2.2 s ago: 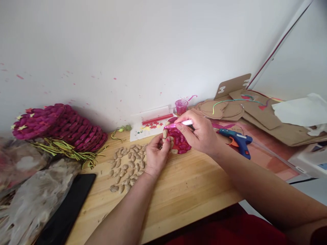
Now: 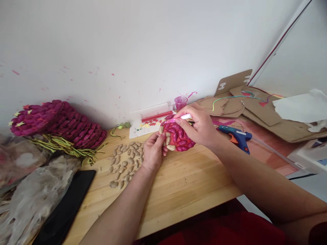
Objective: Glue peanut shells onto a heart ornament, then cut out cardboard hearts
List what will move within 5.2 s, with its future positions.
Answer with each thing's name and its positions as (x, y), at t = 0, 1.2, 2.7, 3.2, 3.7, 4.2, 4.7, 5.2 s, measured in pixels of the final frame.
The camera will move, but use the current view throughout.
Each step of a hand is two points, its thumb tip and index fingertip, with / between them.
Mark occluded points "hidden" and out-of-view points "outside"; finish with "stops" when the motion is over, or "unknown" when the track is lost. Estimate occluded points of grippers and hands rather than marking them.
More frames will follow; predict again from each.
right hand: (176, 119)/(175, 120) (175, 120)/(174, 120) (177, 117)/(177, 119) (178, 116)/(178, 118) (180, 113)/(180, 115) (179, 115)/(179, 117) (178, 116)/(178, 118) (181, 113)/(180, 115)

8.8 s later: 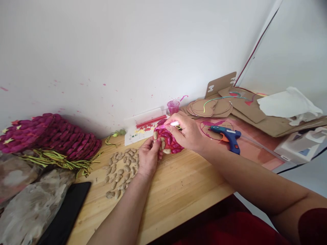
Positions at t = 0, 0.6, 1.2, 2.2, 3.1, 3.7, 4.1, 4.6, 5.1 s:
pink and white paintbrush: (169, 125) (170, 124) (171, 120) (172, 121) (170, 123) (171, 123) (172, 120) (173, 118) (173, 118)
right hand: (167, 124)/(167, 126) (167, 124)/(167, 126) (169, 122)/(169, 124) (171, 120)/(170, 122) (169, 123)/(168, 124) (169, 122)/(169, 124) (171, 120)/(170, 121) (172, 117)/(172, 118) (172, 117)/(172, 118)

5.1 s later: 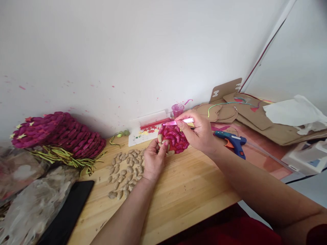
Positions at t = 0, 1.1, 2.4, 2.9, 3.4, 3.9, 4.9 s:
magenta peanut-shell heart ornament: (174, 137) (164, 135) (162, 132) stops
pink and white paintbrush: (179, 122) (172, 133) (174, 134) stops
left hand: (169, 141)/(167, 141) (165, 141)/(163, 138) (160, 141)/(157, 132) stops
right hand: (179, 121)/(178, 122) (172, 135)/(169, 135) (172, 136)/(169, 135) (173, 134)/(171, 134) stops

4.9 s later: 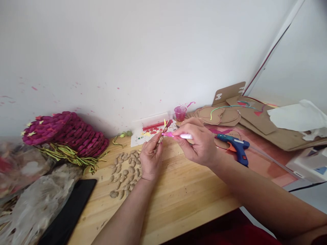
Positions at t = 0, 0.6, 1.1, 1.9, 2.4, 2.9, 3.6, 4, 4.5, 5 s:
pink and white paintbrush: (178, 135) (184, 126) (190, 115) (183, 107) (182, 106) (194, 99) (181, 121) (178, 124) (178, 124) (180, 121)
right hand: (176, 135)/(175, 136) (182, 126)/(181, 128) (191, 111)/(190, 113) (180, 108)/(182, 109) (180, 106)/(181, 106) (194, 92)/(194, 96) (180, 120)/(180, 120) (176, 123)/(176, 123) (176, 123)/(177, 124) (179, 120)/(179, 120)

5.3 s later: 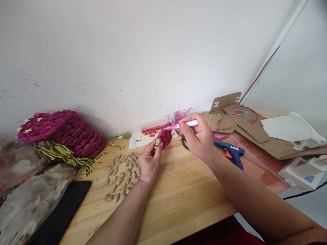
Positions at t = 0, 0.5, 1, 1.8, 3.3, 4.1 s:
pink and white paintbrush: (182, 125) (180, 125) (180, 127) (180, 126) (179, 130) (176, 134)
right hand: (180, 124)/(180, 125) (180, 124)/(180, 125) (180, 126)/(179, 126) (180, 126)/(179, 126) (176, 131)/(176, 132) (174, 134)/(173, 135)

